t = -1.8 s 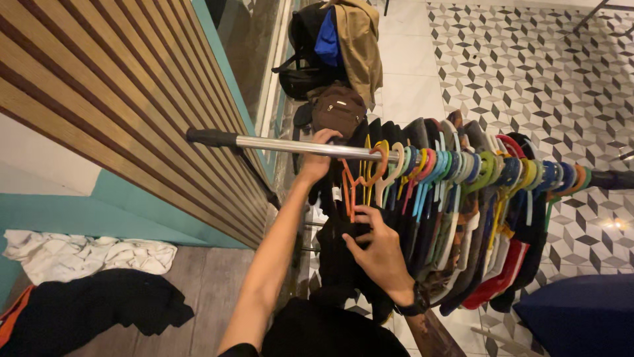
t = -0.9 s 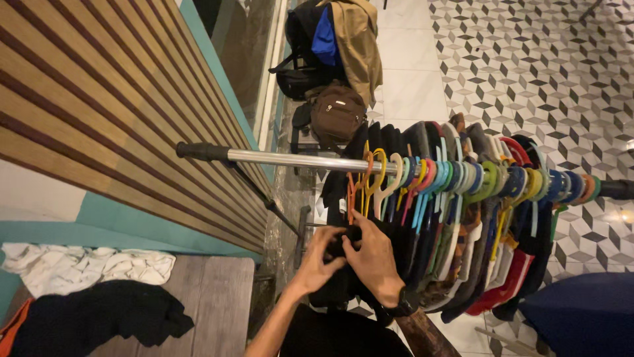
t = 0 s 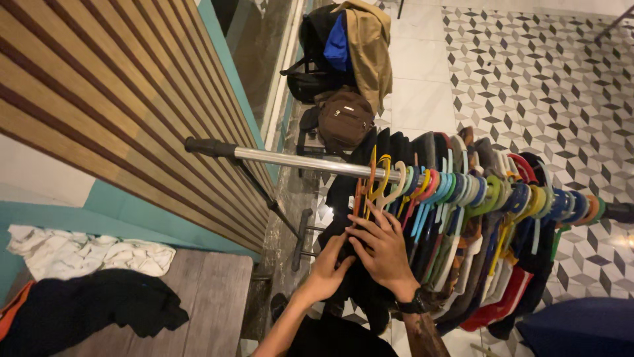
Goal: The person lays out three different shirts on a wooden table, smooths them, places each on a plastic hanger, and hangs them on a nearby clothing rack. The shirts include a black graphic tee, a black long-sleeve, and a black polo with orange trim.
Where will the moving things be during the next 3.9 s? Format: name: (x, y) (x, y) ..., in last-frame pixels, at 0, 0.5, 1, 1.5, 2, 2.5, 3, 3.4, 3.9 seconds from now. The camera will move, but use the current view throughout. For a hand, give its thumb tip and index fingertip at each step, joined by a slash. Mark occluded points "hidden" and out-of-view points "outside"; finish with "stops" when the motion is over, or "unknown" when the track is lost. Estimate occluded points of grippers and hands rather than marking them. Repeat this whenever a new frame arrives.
black polo with orange trim: (79, 309) (79, 309) (79, 309) (79, 309) (79, 309) (79, 309) (79, 309) (79, 309) outside
black shirt on orange hanger: (349, 223) (347, 231) (358, 234) stops
left hand: (353, 259)/(347, 230) (354, 275)/(343, 252) (320, 343)/(314, 320) outside outside outside outside outside outside
right hand: (352, 240)/(349, 230) (357, 238)/(352, 231) (369, 254)/(372, 232) outside/(303, 345) outside outside outside outside outside

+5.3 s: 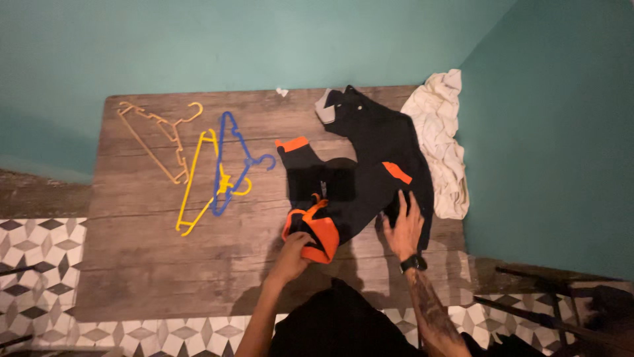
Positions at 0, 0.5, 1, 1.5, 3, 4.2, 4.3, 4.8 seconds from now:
black polo with orange trim: (347, 198) (324, 211) (333, 211) (330, 202) (328, 246) (349, 182) (351, 182) (348, 194)
left hand: (309, 260)/(313, 243) (302, 280)/(301, 258) (299, 243)/(294, 221) (301, 256)/(299, 234) (272, 262)/(273, 237) (298, 196)/(305, 170) (297, 195)/(305, 169) (342, 235)/(338, 220)
right hand: (384, 218)/(401, 191) (374, 218)/(377, 217) (358, 249)/(363, 247) (384, 193)/(384, 183) (372, 289)/(389, 268) (357, 159)/(376, 135) (360, 159)/(379, 136) (387, 247)/(402, 223)

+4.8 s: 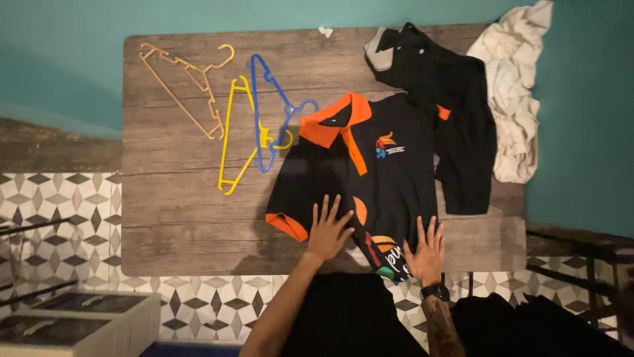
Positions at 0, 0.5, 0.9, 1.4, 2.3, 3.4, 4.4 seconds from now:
black polo with orange trim: (362, 183) (374, 188) (367, 189) (361, 196) (341, 192) (340, 192) (367, 189)
left hand: (353, 228)/(349, 211) (329, 214)/(327, 197) (352, 270)/(343, 229) (314, 253)/(319, 227) (304, 251)/(293, 229) (304, 227)/(301, 226) (355, 141)/(354, 142)
right hand: (403, 240)/(422, 215) (384, 245)/(418, 229) (378, 245)/(408, 224) (380, 246)/(408, 222) (378, 246)/(398, 223) (332, 139)/(340, 130) (362, 142)/(364, 138)

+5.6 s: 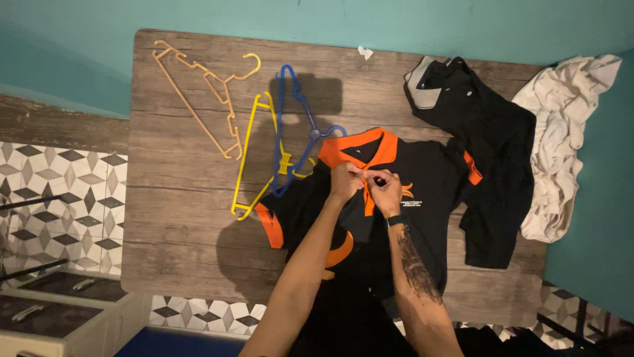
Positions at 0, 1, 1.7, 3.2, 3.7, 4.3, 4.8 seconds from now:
black polo with orange trim: (376, 220) (360, 227) (360, 227) (360, 227) (360, 227) (353, 235) (360, 236)
blue plastic hanger: (296, 131) (306, 128) (275, 172) (352, 305) (356, 281) (411, 258) (442, 233)
left hand: (365, 171)/(362, 174) (303, 170)/(297, 158) (263, 236)/(260, 226) (298, 315)/(306, 308) (285, 249)/(280, 238) (357, 194)/(354, 174) (391, 203)/(388, 191)
right hand: (366, 176)/(368, 174) (364, 239)/(390, 211) (370, 251)/(394, 229) (361, 315)/(364, 305) (381, 299)/(387, 293) (433, 282)/(442, 280) (461, 263)/(463, 258)

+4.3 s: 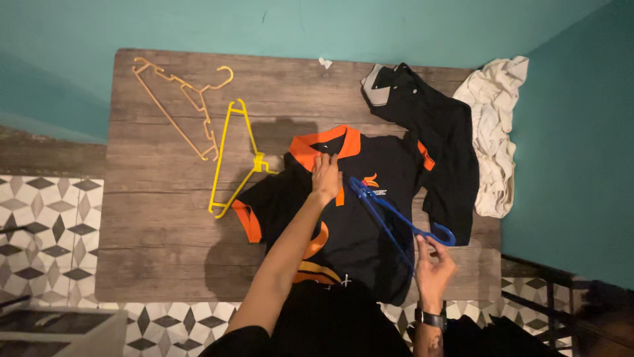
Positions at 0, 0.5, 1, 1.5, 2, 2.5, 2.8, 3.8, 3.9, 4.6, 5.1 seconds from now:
black polo with orange trim: (339, 216) (346, 213) (344, 218) (339, 223) (343, 223) (348, 224) (347, 219) (356, 218) (358, 219) (354, 224) (357, 225)
blue plastic hanger: (396, 223) (421, 191) (398, 121) (351, 136) (343, 155) (354, 162) (359, 159) (375, 162) (377, 163) (381, 167) (383, 171)
left hand: (340, 174)/(335, 155) (372, 175)/(368, 165) (376, 188)/(381, 183) (373, 196)/(379, 181) (371, 196)/(377, 185) (371, 195)/(375, 179) (356, 186)/(354, 175) (319, 163)/(316, 161) (320, 164)/(314, 161) (322, 161)/(328, 164) (334, 164)/(333, 164)
right hand: (420, 237)/(426, 236) (442, 210)/(443, 207) (426, 143)/(426, 135) (379, 145)/(376, 141) (367, 160)/(367, 159) (376, 167)/(379, 164) (384, 162)/(386, 162) (403, 168)/(404, 167) (405, 168)/(407, 166) (411, 170)/(410, 169) (408, 175)/(412, 172)

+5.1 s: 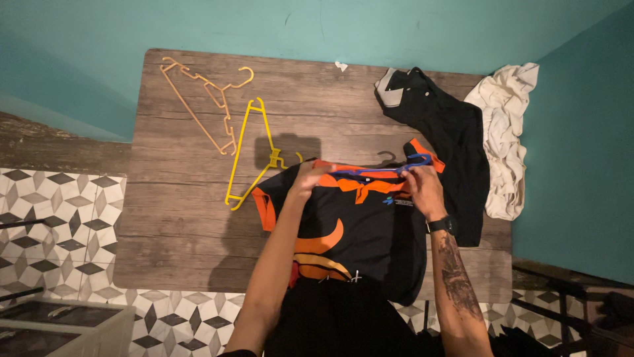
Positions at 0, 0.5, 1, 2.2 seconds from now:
black polo with orange trim: (357, 226) (356, 226) (355, 222) (391, 252)
blue plastic hanger: (381, 171) (377, 167) (385, 166) (450, 220)
left hand: (333, 165)/(331, 166) (354, 177)/(343, 166) (332, 178)/(332, 166) (371, 213)/(365, 197)
right hand: (406, 173)/(409, 171) (388, 168)/(392, 164) (396, 168)/(398, 165) (474, 241)/(480, 233)

